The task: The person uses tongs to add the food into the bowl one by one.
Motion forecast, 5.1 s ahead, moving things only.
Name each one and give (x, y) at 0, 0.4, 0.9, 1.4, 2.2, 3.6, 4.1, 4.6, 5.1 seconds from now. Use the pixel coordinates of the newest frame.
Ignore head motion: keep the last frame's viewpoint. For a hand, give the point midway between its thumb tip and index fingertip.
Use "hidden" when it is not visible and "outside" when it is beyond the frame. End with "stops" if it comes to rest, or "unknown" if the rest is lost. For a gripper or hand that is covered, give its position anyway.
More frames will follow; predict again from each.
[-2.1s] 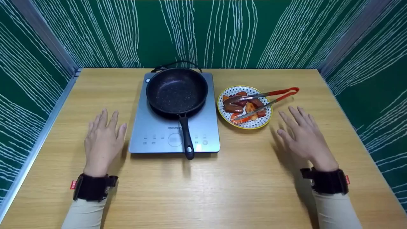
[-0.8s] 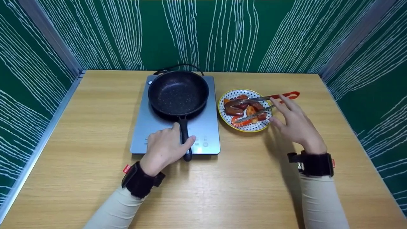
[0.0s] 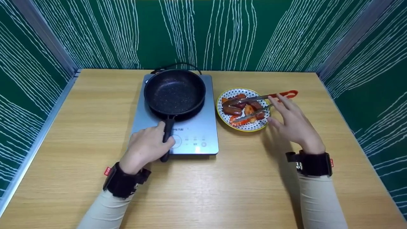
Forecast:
metal tongs with red handle: (262, 102) (262, 102) (262, 102) (262, 102) (262, 102) (261, 105) (263, 103) (268, 104) (268, 111)
left hand: (177, 134) (168, 136) (159, 130) (157, 122) (154, 120) stops
right hand: (276, 107) (276, 106) (277, 105) (277, 106) (276, 106) (268, 105) (271, 106) (273, 103) (275, 112)

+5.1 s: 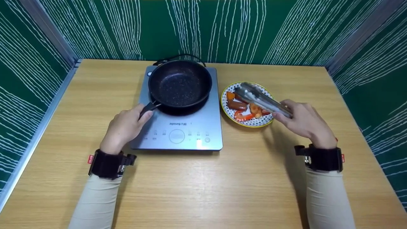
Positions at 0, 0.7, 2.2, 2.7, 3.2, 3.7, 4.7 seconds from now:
metal tongs with red handle: (275, 107) (276, 113) (275, 113) (279, 112) (276, 105) (262, 89) (219, 78)
brown sausage piece: (237, 106) (237, 106) (235, 105) (237, 103) (234, 90) (214, 74) (182, 77)
right hand: (282, 108) (281, 114) (279, 114) (281, 111) (281, 103) (263, 87) (222, 77)

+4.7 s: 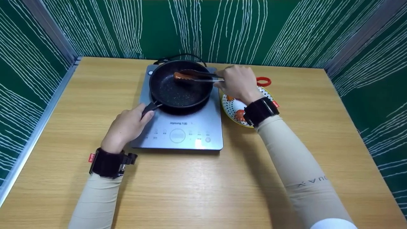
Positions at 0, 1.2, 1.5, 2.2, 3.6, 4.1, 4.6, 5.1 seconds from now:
metal tongs with red handle: (220, 78) (218, 76) (216, 77) (250, 80) (294, 120) stops
brown sausage piece: (183, 77) (177, 78) stops
right hand: (223, 78) (222, 75) (221, 75) (253, 79) (295, 121) stops

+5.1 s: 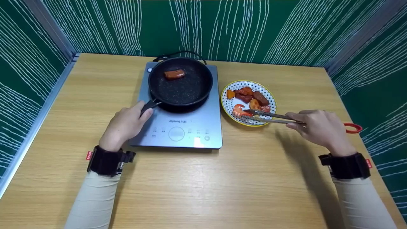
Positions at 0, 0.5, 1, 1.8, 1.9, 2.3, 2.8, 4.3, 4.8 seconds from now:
metal tongs with red handle: (293, 120) (290, 110) (271, 95) (225, 90) (223, 90) (214, 87) (211, 85) (212, 81) (243, 81)
orange and white shrimp: (241, 112) (237, 95) (216, 77) (177, 83) (174, 83) (167, 84) stops
right hand: (294, 121) (292, 109) (272, 94) (229, 90) (225, 89) (215, 85) (212, 83) (216, 80) (246, 80)

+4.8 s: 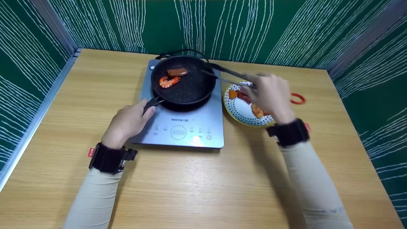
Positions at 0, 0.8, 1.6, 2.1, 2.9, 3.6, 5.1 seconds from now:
metal tongs with red handle: (247, 81) (277, 103) (273, 108) (271, 110) (275, 113) (277, 113) (280, 108)
right hand: (249, 81) (280, 100) (273, 106) (272, 107) (273, 112) (277, 112) (280, 108)

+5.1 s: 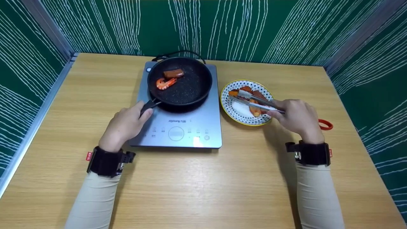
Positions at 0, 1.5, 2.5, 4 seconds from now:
metal tongs with red handle: (277, 107) (229, 79) (222, 76) (277, 96)
orange vegetable chunk: (233, 94) (191, 70) (189, 72) (187, 73)
right hand: (277, 106) (232, 79) (227, 76) (277, 92)

